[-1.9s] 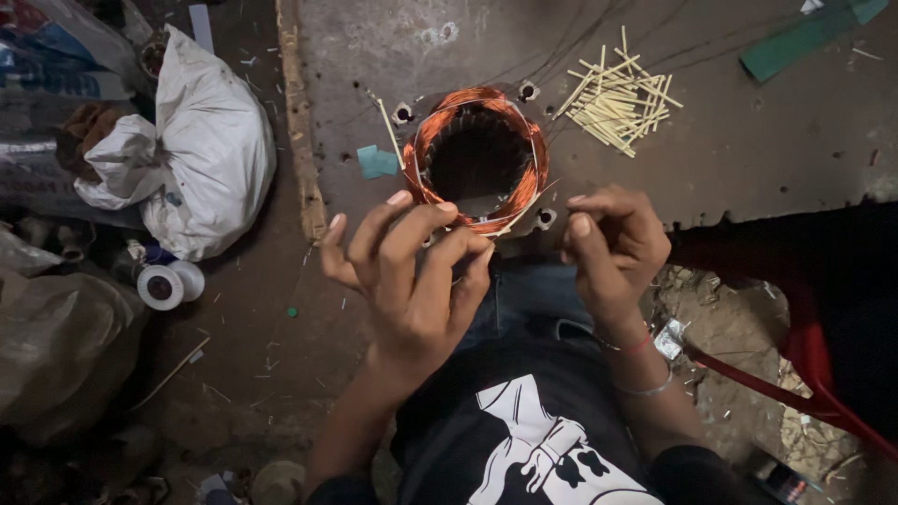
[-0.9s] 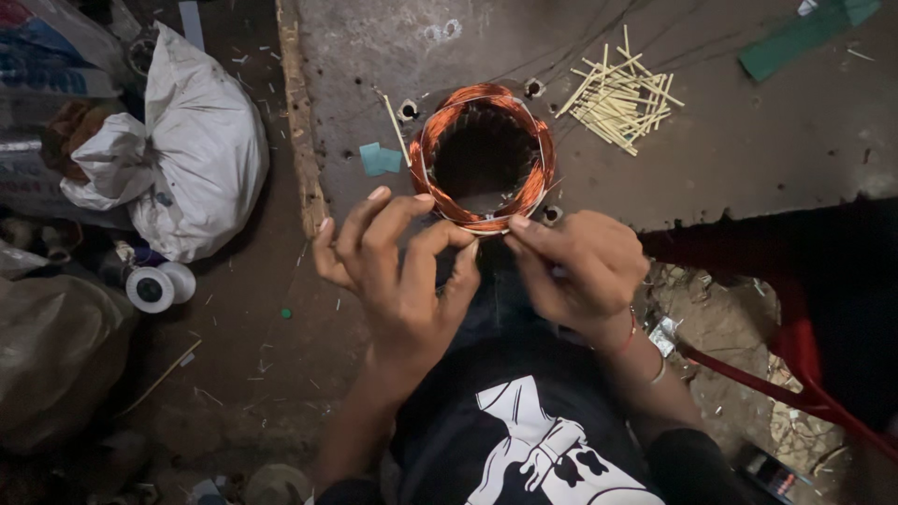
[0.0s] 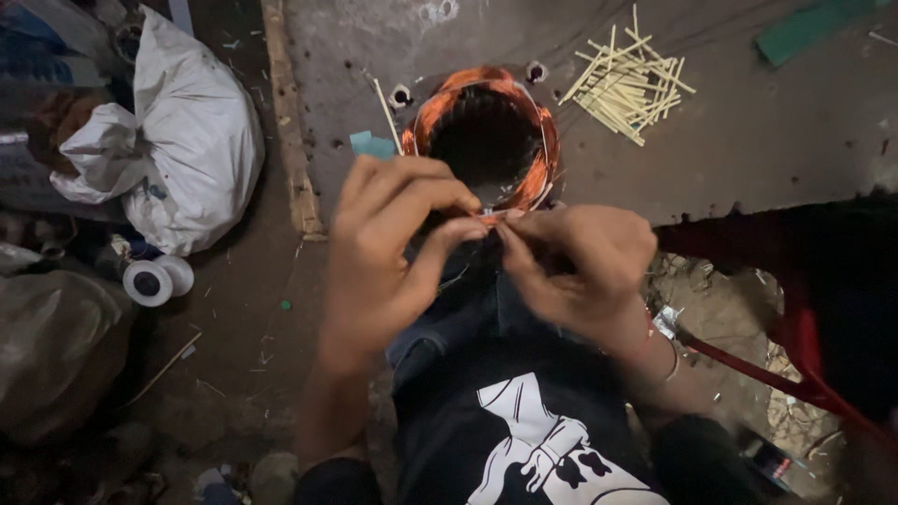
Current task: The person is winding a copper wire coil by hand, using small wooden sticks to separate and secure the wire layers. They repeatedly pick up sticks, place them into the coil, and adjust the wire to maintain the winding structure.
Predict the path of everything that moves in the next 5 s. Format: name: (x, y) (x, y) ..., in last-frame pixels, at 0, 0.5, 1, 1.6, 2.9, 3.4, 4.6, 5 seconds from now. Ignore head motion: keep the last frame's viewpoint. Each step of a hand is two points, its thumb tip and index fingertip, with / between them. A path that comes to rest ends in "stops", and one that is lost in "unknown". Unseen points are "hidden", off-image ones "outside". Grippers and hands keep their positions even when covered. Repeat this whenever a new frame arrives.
stator with copper wire coil: (480, 143) (466, 145) (466, 145) (466, 145) (466, 145) (466, 145) (466, 154) (452, 156)
thin pale yellow stick: hidden hidden (704, 49) (775, 265) (631, 317) (611, 324) hidden hidden
left hand: (478, 225)/(467, 199) (443, 271)/(418, 267) (418, 343)/(380, 321) (567, 331)/(564, 309) (556, 339)/(558, 314) (548, 332)/(538, 320) (463, 207)/(428, 203) (464, 210)/(430, 206)
right hand: (507, 227)/(518, 215) (731, 88)/(733, 77) (712, 79)/(736, 70) (711, 251)/(722, 248) (619, 324)/(611, 315) (599, 325)/(589, 313) (569, 333)/(594, 272) (526, 319)/(530, 307)

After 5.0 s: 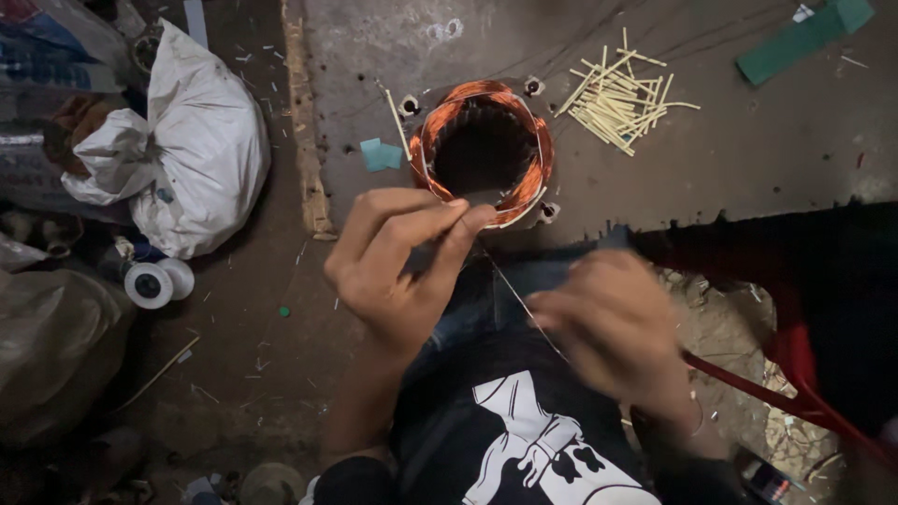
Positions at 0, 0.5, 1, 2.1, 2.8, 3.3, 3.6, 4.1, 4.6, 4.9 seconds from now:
thin pale yellow stick: hidden hidden (466, 217) (492, 231) (485, 232) (488, 240) (484, 239) (488, 244) (489, 246) (493, 249)
left hand: (484, 209)/(453, 204) (547, 233)/(528, 220) (536, 259)/(545, 228) (512, 274)/(530, 246) (501, 277)/(511, 265) (504, 272)/(514, 258) (505, 270)/(512, 262) (508, 276)/(516, 263) (511, 276)/(518, 265) (514, 279)/(518, 271)
right hand: (537, 319)/(542, 307) (551, 273)/(562, 285) (579, 304)/(590, 298) (542, 284)/(550, 276) (557, 291)/(568, 282) (533, 294)/(539, 286) (543, 280)/(549, 273) (542, 280)/(549, 266) (536, 290)/(544, 274) (535, 279)/(545, 266)

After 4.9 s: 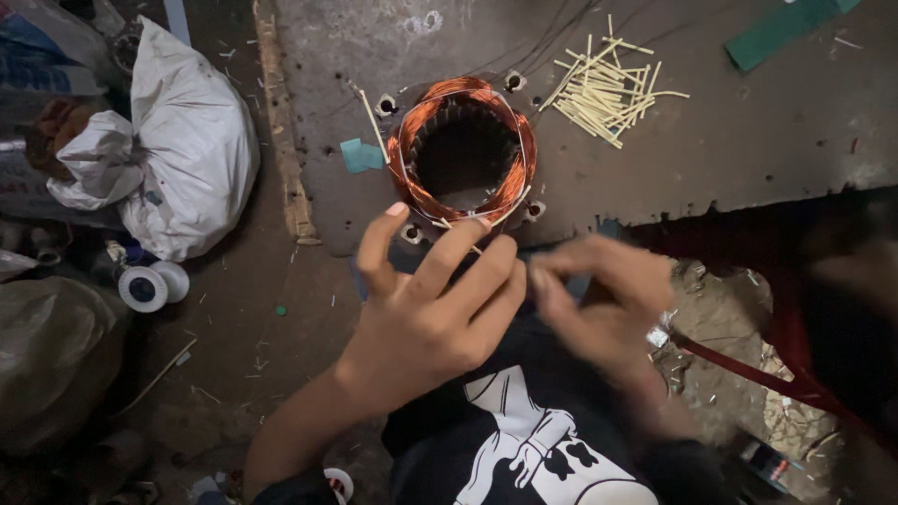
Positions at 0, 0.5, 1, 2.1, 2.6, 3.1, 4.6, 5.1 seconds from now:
thin pale yellow stick: (476, 250) (479, 246) (467, 241) (463, 240) (461, 238) (460, 237) (471, 186) (476, 180)
left hand: (498, 280)/(501, 272) (502, 270)/(501, 269) (504, 276)/(506, 265) (499, 284)/(508, 274) (506, 294)/(507, 278) (502, 294)/(505, 283) (457, 198)/(458, 182) (458, 192)/(452, 154)
right hand: (521, 278)/(530, 264) (522, 271)/(531, 262) (523, 281)/(528, 270) (530, 286)/(539, 276) (525, 309)/(537, 299) (534, 293)/(547, 281) (559, 218)/(561, 209) (534, 184)/(601, 143)

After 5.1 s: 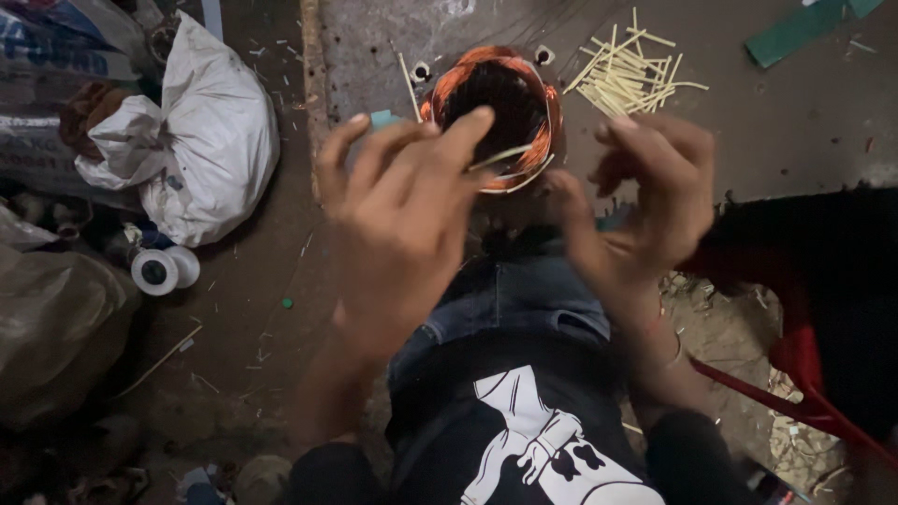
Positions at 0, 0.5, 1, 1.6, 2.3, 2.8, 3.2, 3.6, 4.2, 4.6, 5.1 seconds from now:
stator with copper wire coil: (491, 119) (491, 119) (491, 119) (491, 119) (491, 119) (491, 119) (491, 119) (491, 119) (490, 130) (477, 143) (477, 143)
thin pale yellow stick: (500, 156) (496, 144) (528, 153) (525, 153) (527, 158) (504, 180) (501, 183) (510, 175) (476, 197) stops
left hand: (481, 168)/(478, 130) (469, 158)/(457, 130) (467, 172)/(492, 162) (476, 176)/(494, 172) (479, 178)/(497, 178) (459, 185)/(480, 176) (418, 177)/(433, 173) (489, 217)/(507, 173) (479, 271)/(437, 223) (468, 246)/(478, 239) (491, 239)/(513, 222)
right hand: (553, 167)/(621, 124) (538, 153)/(543, 139) (586, 119)/(559, 117) (582, 116)/(552, 117) (578, 110)/(561, 120) (551, 171)/(528, 164) (548, 179)/(528, 164) (550, 186)/(532, 170) (572, 215)/(570, 180) (697, 126)/(693, 121) (720, 74)/(729, 70)

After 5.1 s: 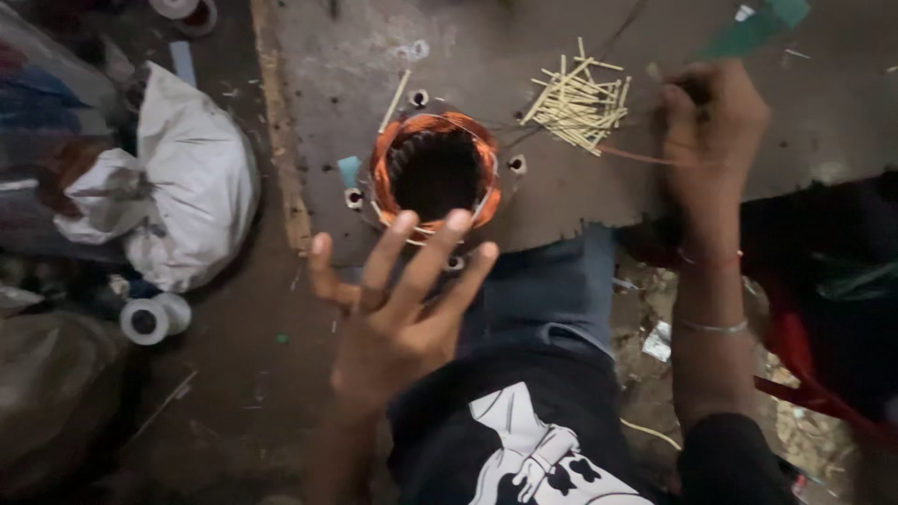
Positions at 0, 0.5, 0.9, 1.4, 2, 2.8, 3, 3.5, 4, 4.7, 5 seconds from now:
thin pale yellow stick: (657, 74) (654, 193) (651, 317) (644, 331) (646, 346) (616, 338) (617, 338) (624, 375) (630, 414) (588, 462) (608, 425)
left hand: (462, 267)/(482, 248) (449, 432)/(400, 412) (582, 370)/(568, 343) (579, 356)/(574, 337) (578, 359)/(573, 341) (559, 366)/(556, 349) (554, 359)/(544, 338) (597, 427)/(607, 399) (613, 402)/(604, 383) (553, 376)/(529, 366) (610, 456)/(599, 449)
right hand: (673, 86)/(681, 82) (661, 267)/(669, 264) (631, 329)/(632, 321) (645, 344)/(623, 336) (638, 357)/(629, 342) (600, 348)/(586, 342) (596, 347)/(588, 328) (632, 430)/(649, 413) (590, 403)/(613, 383) (601, 458)/(615, 453) (745, 436)/(691, 432)

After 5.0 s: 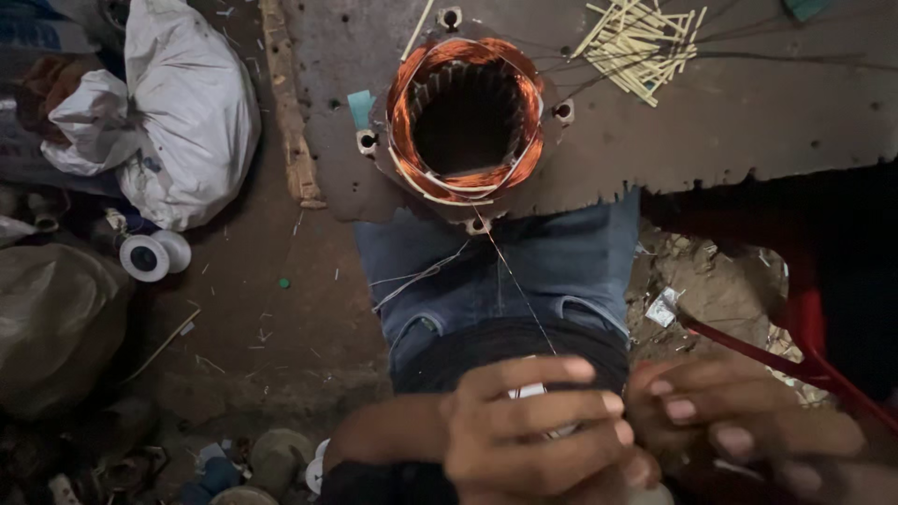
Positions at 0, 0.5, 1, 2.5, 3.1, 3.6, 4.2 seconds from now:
thin pale yellow stick: (640, 415) (690, 353) (682, 350) (707, 384) hidden hidden (753, 370)
left hand: (645, 456)/(633, 449) (579, 378)/(598, 365) (592, 364)/(596, 355) (628, 369)/(624, 354) (702, 418)/(765, 437) (713, 424)/(761, 402) (656, 382)/(667, 368)
right hand: (792, 435)/(730, 425) (728, 352)/(689, 339) (702, 359)/(677, 337) (710, 379)/(700, 366) (739, 476)/(726, 445) (720, 434)/(740, 412) (721, 362)/(716, 349)

